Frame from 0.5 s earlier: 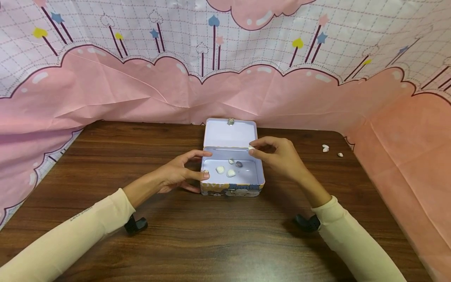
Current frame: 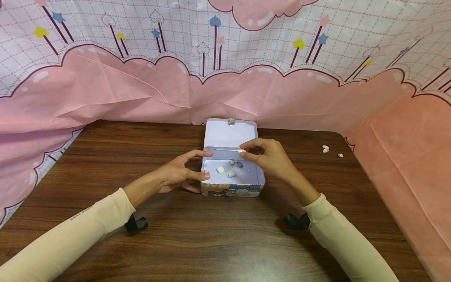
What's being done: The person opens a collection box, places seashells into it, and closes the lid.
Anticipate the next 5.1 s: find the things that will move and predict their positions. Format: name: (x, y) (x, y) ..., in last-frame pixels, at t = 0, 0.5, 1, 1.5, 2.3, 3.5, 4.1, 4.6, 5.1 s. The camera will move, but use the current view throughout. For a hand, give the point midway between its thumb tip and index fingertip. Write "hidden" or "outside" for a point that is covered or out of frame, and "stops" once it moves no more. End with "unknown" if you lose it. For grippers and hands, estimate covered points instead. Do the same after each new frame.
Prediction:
small white seashell: (242, 150) (243, 168) stops
right hand: (243, 152) (246, 152) (257, 150) (269, 152) (295, 153) (336, 152) (340, 153) stops

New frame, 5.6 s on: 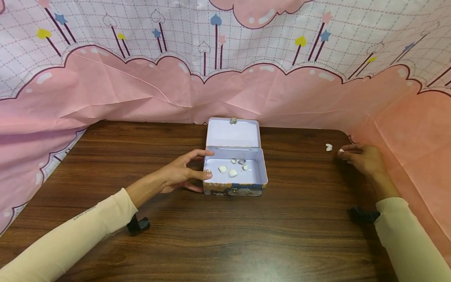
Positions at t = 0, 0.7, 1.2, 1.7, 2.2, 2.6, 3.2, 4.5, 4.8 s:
small white and brown seashell: (341, 150) (324, 147) (310, 145) (295, 145) (283, 145) (276, 146) (263, 146) (237, 151) (235, 164)
right hand: (341, 150) (323, 147) (309, 145) (295, 145) (283, 146) (275, 146) (263, 146) (239, 153) (239, 153)

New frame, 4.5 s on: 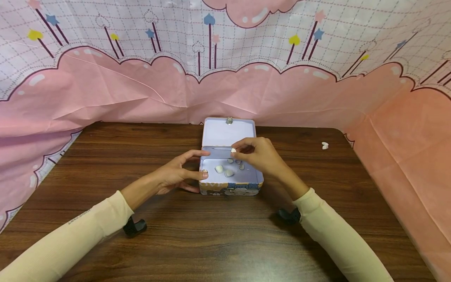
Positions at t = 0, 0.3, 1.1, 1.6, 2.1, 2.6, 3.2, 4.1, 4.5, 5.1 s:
small white and brown seashell: (233, 150) (231, 163) stops
right hand: (235, 153) (235, 152) (252, 147) (266, 147) (278, 147) (291, 145) (313, 142) (328, 145) stops

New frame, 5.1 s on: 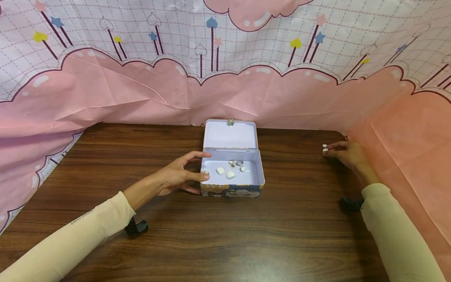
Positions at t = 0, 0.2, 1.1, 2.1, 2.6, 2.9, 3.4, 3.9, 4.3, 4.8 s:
round white seashell: (326, 150) (326, 150) (317, 146) (291, 148) (278, 147) (271, 147) (261, 146) (250, 147) (240, 151) (231, 155)
right hand: (327, 150) (327, 150) (318, 146) (292, 149) (279, 149) (271, 148) (263, 148) (251, 149) (242, 154) (234, 157)

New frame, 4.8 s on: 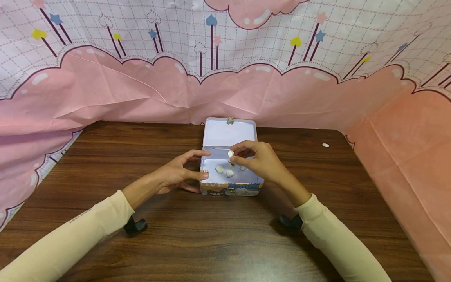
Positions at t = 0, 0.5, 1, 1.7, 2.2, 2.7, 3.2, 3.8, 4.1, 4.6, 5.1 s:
round white seashell: (230, 154) (206, 168) stops
right hand: (233, 155) (237, 155) (246, 152) (266, 149) (284, 146) (306, 139) (322, 138) (328, 141) (327, 143) stops

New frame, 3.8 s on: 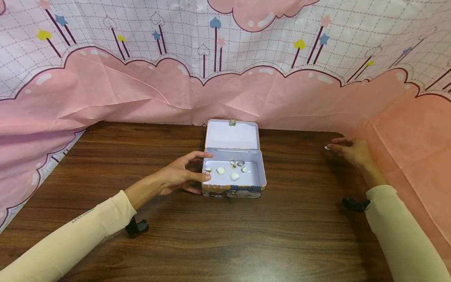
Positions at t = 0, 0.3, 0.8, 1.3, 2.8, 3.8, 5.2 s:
flat oval white seashell: (327, 148) (327, 148) (328, 148) (328, 148) (303, 144) (280, 148) (250, 149)
right hand: (331, 143) (330, 146) (332, 148) (332, 147) (304, 144) (281, 149) (254, 150)

